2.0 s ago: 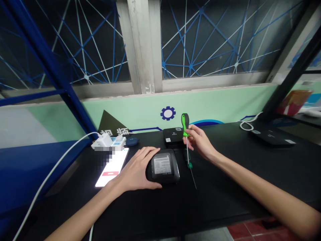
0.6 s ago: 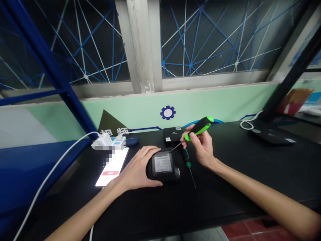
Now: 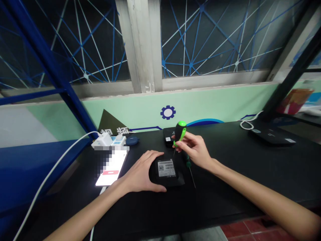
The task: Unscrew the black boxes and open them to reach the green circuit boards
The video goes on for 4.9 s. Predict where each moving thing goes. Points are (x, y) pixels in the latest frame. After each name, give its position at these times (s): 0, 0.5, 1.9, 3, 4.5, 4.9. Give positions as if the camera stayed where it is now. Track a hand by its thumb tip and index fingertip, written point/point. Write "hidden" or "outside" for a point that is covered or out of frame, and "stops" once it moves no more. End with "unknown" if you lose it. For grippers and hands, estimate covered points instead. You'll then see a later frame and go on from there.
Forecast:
left hand: (165, 190)/(166, 155) (166, 189)/(165, 157) (160, 168)/(161, 156) stops
right hand: (176, 143)/(174, 143) (170, 151)/(175, 145) (171, 148)/(171, 149) (171, 146)/(172, 148) (171, 147)/(173, 148) (170, 149)/(171, 148)

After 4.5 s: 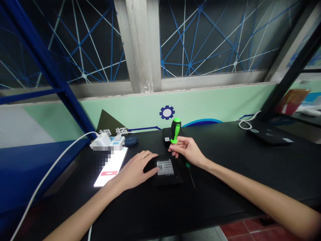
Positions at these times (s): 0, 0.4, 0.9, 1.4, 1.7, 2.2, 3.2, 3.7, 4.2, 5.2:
black box with white label: (166, 171) (166, 170) (166, 170) (166, 171) (166, 171) (166, 171) (166, 170) (166, 171) (166, 171) (165, 182)
bright green and black screwdriver: (175, 137) (176, 136) (173, 135) (180, 131) (175, 135) (172, 136) (176, 133) (193, 144) (192, 145) (196, 139)
right hand: (169, 147)/(172, 148) (169, 149)/(170, 148) (172, 145)/(167, 146) (176, 139)/(174, 143) (172, 145)/(170, 148) (171, 147)/(167, 149) (173, 143)/(171, 144) (175, 141)/(176, 151) (174, 142)/(176, 152) (181, 135)/(189, 150)

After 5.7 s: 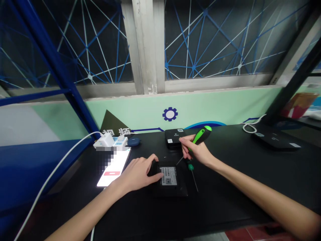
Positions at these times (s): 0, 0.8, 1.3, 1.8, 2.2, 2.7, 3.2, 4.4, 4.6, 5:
bright green and black screwdriver: (197, 141) (180, 141) (181, 144) (181, 143) (183, 141) (181, 143) (190, 131) (202, 147) (203, 146) (205, 143)
left hand: (163, 174)/(158, 163) (163, 174)/(158, 163) (163, 174)/(158, 163) (163, 174)/(158, 163) (163, 173)/(158, 163) (162, 174)/(158, 163) (163, 173)/(158, 163) (162, 172)/(149, 174) (162, 174)/(159, 162) (165, 183)/(159, 165)
right hand: (180, 138)/(189, 153) (173, 158)/(177, 155) (174, 159)/(175, 158) (174, 156)/(176, 156) (176, 155)/(175, 155) (174, 156)/(174, 156) (184, 142)/(180, 144) (180, 146)/(183, 159) (181, 144)/(185, 157) (186, 142)/(194, 159)

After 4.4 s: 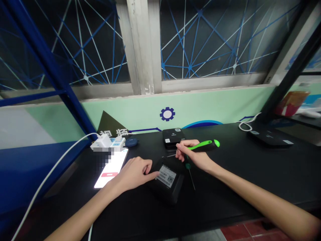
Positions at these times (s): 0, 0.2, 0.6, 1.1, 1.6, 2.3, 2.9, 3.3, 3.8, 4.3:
bright green and black screwdriver: (198, 146) (199, 145) (201, 142) (189, 141) (179, 142) (176, 145) (177, 143) (178, 144) (177, 144) (179, 144)
left hand: (160, 172)/(146, 174) (159, 174)/(157, 162) (162, 182)/(157, 165) (162, 177)/(156, 162) (160, 174)/(154, 162) stops
right hand: (176, 145)/(180, 158) (178, 143)/(181, 156) (182, 141)/(190, 158) (172, 141)/(182, 159) (168, 156)/(175, 157) (173, 160)/(172, 162) (174, 154)/(174, 157) (173, 158)/(175, 156) (174, 155)/(174, 157) (173, 159)/(177, 156)

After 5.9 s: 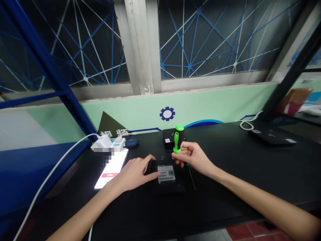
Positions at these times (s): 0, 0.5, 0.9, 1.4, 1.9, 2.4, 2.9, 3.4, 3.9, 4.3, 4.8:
bright green and black screwdriver: (178, 143) (173, 145) (179, 144) (179, 142) (175, 142) (176, 142) (179, 140) (199, 153) (193, 155) (192, 156) (195, 148)
left hand: (160, 173)/(155, 162) (160, 174)/(155, 162) (160, 173)/(155, 162) (160, 173)/(155, 162) (160, 174)/(155, 162) (160, 173)/(155, 162) (160, 173)/(155, 163) (160, 173)/(155, 162) (160, 172)/(159, 155) (160, 172)/(161, 159) (160, 174)/(150, 167)
right hand: (172, 158)/(177, 156) (173, 159)/(171, 160) (173, 158)/(176, 157) (173, 159)/(175, 156) (173, 155)/(172, 157) (173, 155)/(175, 156) (175, 152)/(174, 154) (180, 148)/(182, 158) (174, 152)/(175, 160) (174, 154)/(174, 162) (178, 144)/(177, 157)

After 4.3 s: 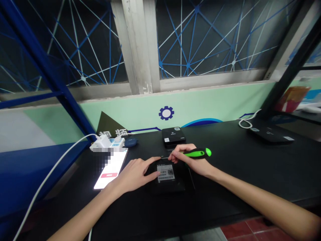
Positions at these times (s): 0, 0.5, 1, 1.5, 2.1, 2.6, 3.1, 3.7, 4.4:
black box with white label: (167, 175) (167, 175) (167, 176) (166, 176) (165, 181) (164, 180) (164, 180) (164, 179) (162, 176)
bright green and black screwdriver: (191, 155) (194, 147) (191, 152) (200, 142) (192, 143) (185, 158) (181, 162) (182, 166) (182, 166)
small dark green screwdriver: (189, 171) (189, 171) (189, 171) (189, 171) (189, 171) (189, 171) (189, 171) (190, 167) (192, 163)
left hand: (160, 171)/(160, 158) (159, 174)/(149, 167) (160, 172)/(160, 159) (159, 175)/(147, 171) (158, 171)/(153, 168) (156, 166)/(152, 165) (156, 165)/(152, 166) (157, 164)/(153, 165) (159, 170)/(160, 161)
right hand: (173, 154)/(173, 161) (177, 144)/(176, 157) (174, 150)/(173, 161) (182, 139)/(182, 157) (185, 134)/(188, 141) (176, 145)/(187, 151) (174, 150)/(175, 146) (174, 153)/(175, 150) (187, 155)/(192, 154)

